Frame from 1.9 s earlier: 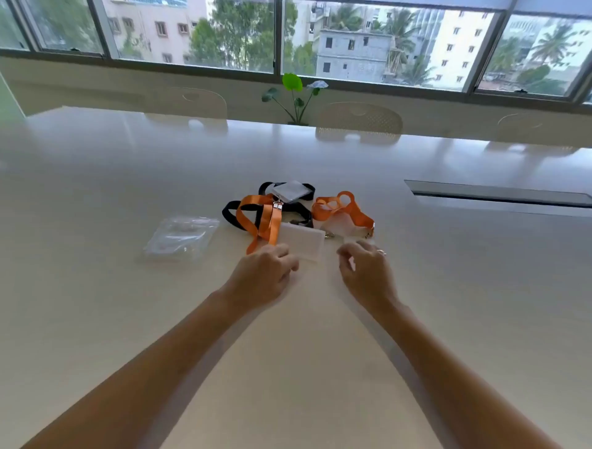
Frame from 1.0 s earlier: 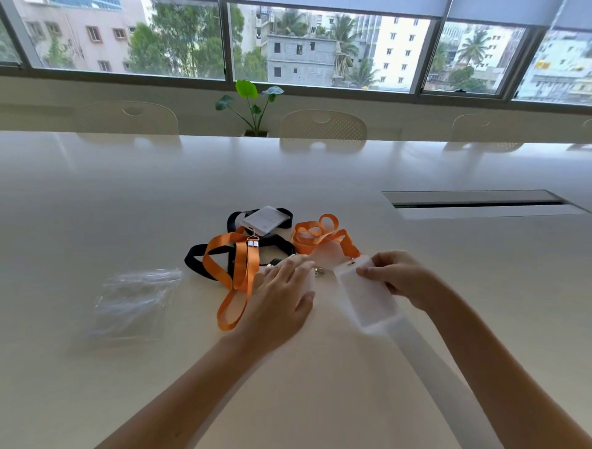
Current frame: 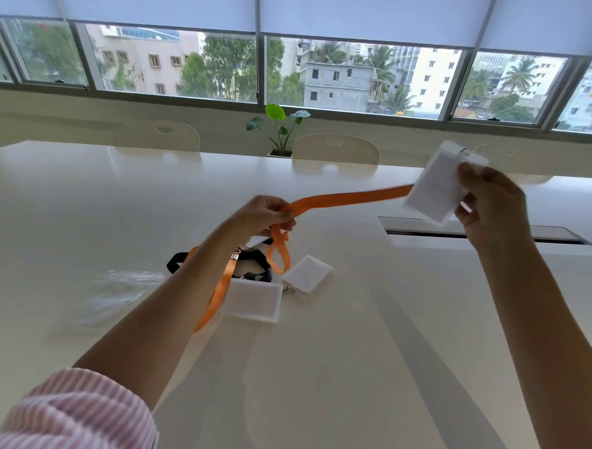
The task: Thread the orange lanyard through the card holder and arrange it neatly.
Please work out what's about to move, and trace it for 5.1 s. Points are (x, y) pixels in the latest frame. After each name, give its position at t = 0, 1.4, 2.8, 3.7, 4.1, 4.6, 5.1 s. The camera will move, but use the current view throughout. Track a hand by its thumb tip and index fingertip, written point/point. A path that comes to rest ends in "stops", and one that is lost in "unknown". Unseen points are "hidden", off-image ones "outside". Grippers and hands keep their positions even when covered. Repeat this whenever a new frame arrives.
orange lanyard with blank card holder: (416, 190) (375, 301) (346, 310) stops
black lanyard with card holder: (252, 296) (252, 296) (264, 254) (289, 184) (281, 191) (278, 187) (278, 213)
left hand: (296, 213)/(298, 215) (336, 309)/(331, 287) (251, 260)/(254, 241) (245, 177)/(243, 174) (261, 128)/(257, 127) (283, 127)/(288, 122) (294, 168)/(296, 161)
right hand: (452, 172)/(458, 174) (381, 272)/(393, 273) (290, 244)/(293, 245) (353, 191)/(351, 194) (315, 215)/(317, 210) (282, 202)/(283, 196) (264, 216)/(268, 202)

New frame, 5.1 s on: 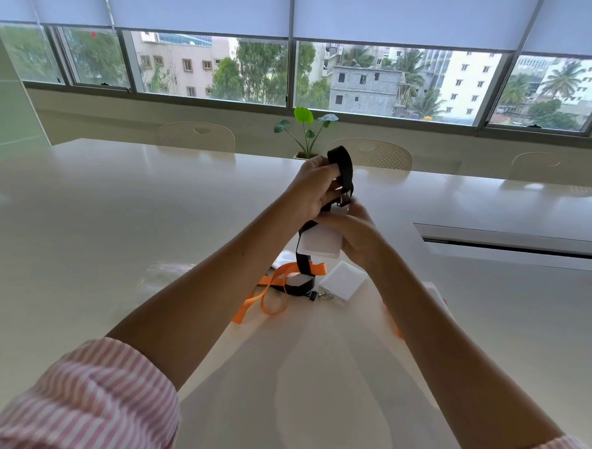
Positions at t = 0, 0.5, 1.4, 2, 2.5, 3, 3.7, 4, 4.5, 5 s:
black lanyard with card holder: (327, 215) (346, 208) (368, 211) (342, 268) (349, 328) (354, 345) (352, 364) stops
black lanyard with card holder: (320, 282) (320, 282) (320, 282) (320, 282) (320, 282) (320, 282) (320, 282) (314, 280) (319, 260) (323, 200)
left hand: (343, 172)/(346, 166) (312, 254)/(316, 228) (335, 244)/(323, 213) (332, 277)/(330, 248) (357, 353)/(357, 305) (358, 325)/(350, 300) (324, 294)/(325, 279) (286, 279)/(282, 260) (285, 259)/(282, 246) (332, 214)/(329, 202)
right hand: (313, 217)/(317, 205) (353, 199)/(361, 186) (368, 202)/(370, 186) (361, 275)/(367, 264) (371, 333)/(361, 315) (361, 326)/(348, 310) (363, 296)/(355, 284) (335, 294)/(333, 265) (352, 252)/(353, 242) (351, 181)/(357, 174)

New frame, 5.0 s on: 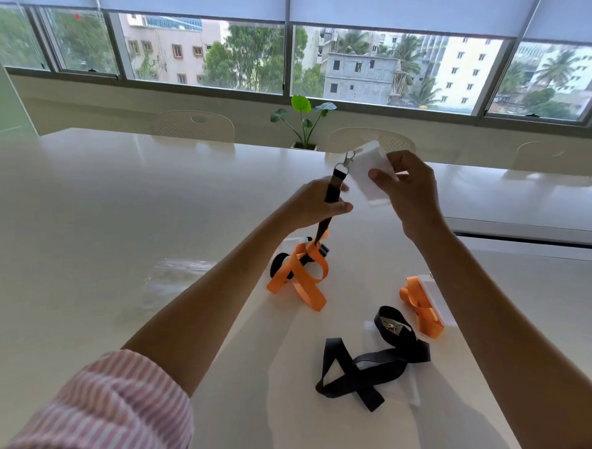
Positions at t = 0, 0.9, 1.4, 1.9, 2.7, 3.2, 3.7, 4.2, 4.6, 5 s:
black lanyard with card holder: (347, 193) (361, 205) (371, 223) (381, 241) (359, 250) stops
left hand: (350, 207)/(346, 194) (356, 164)/(356, 156) (344, 183)/(336, 179) (322, 277)/(316, 249) (283, 243)/(281, 231) (293, 267)/(277, 246) (275, 243)/(277, 251) (282, 230)/(287, 235) (286, 230)/(289, 241) (267, 226)/(280, 219)
right hand: (372, 172)/(379, 165) (371, 187)/(365, 187) (356, 211)/(352, 208) (367, 232)/(366, 228) (323, 247)/(325, 239) (307, 268)/(300, 255) (326, 252)/(315, 250) (304, 244)/(304, 243) (307, 257)/(311, 253) (305, 246)/(305, 243)

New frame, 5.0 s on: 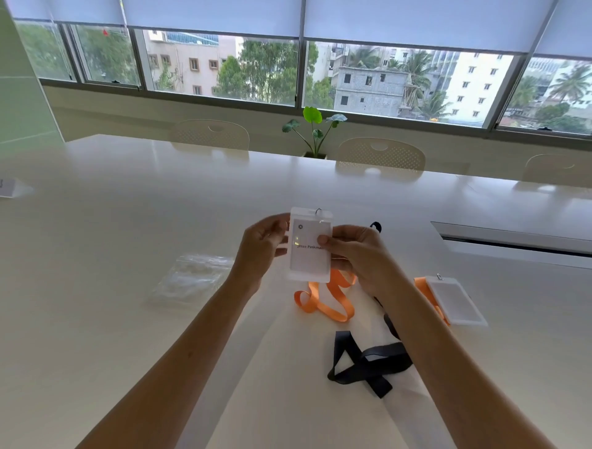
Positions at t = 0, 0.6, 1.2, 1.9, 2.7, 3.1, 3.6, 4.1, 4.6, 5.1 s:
orange lanyard with printed card holder: (314, 259) (284, 223) (271, 200) (275, 199) (270, 227) (279, 229) (284, 211) (293, 186) (293, 197) (284, 197)
left hand: (284, 224)/(296, 217) (293, 213)/(304, 212) (271, 243)/(275, 255) (280, 202)/(282, 217) (258, 180)/(248, 185) (270, 222)/(254, 225) (284, 215)/(295, 191) (288, 202)/(296, 213) (297, 231)/(299, 248) (291, 227)/(285, 250)
right hand: (319, 242)/(319, 239) (302, 209)/(302, 204) (305, 185)/(308, 180) (316, 189)/(316, 183) (297, 228)/(292, 222) (302, 224)/(296, 202) (307, 208)/(296, 190) (314, 182)/(303, 172) (312, 193)/(306, 189) (309, 195)/(311, 190)

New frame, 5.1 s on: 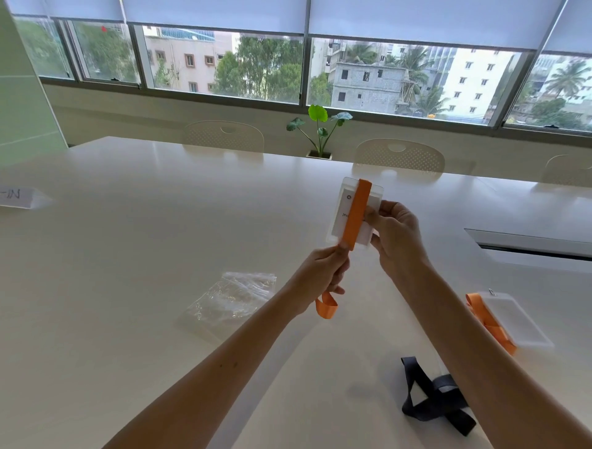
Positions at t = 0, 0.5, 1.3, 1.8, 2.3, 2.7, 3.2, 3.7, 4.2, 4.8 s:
orange lanyard with printed card holder: (354, 218) (359, 223) (394, 208) (395, 213) (385, 203) (394, 207) (375, 236) (354, 257) (347, 263) (338, 289)
left hand: (349, 246)/(346, 272) (353, 247)/(343, 274) (330, 255)/(335, 265) (323, 255)/(314, 247) (328, 296)/(326, 279) (328, 294)/(342, 300) (352, 270)/(358, 272) (336, 220)/(342, 214) (338, 230)/(335, 223) (334, 297)/(334, 282)
right hand: (367, 211)/(368, 205) (354, 226)/(359, 210) (391, 212)/(399, 197) (393, 216)/(399, 202) (378, 204)/(385, 191) (387, 205)/(392, 198) (368, 241)/(370, 233) (357, 259)/(348, 247) (344, 267)/(341, 256) (330, 290)/(338, 290)

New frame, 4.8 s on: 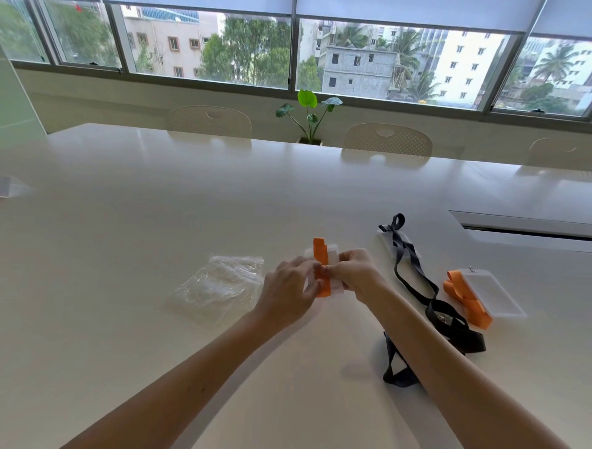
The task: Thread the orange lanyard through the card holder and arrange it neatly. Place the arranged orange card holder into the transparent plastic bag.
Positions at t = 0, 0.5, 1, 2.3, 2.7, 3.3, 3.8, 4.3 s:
transparent plastic bag: (220, 286) (220, 286) (226, 288) (140, 282) (120, 279) (123, 287) (126, 294) (121, 295)
left hand: (320, 277)/(320, 262) (321, 284)/(322, 265) (255, 258)/(258, 246) (194, 244)/(187, 240) (210, 251)/(212, 253) (216, 261)/(215, 266) (214, 263)/(213, 267) (212, 255)/(214, 258)
right hand: (316, 270)/(324, 270) (318, 274)/(335, 265) (291, 254)/(297, 238) (235, 258)/(231, 259) (217, 264)/(218, 259) (212, 260)/(207, 256) (225, 257)/(213, 257) (213, 261)/(208, 251)

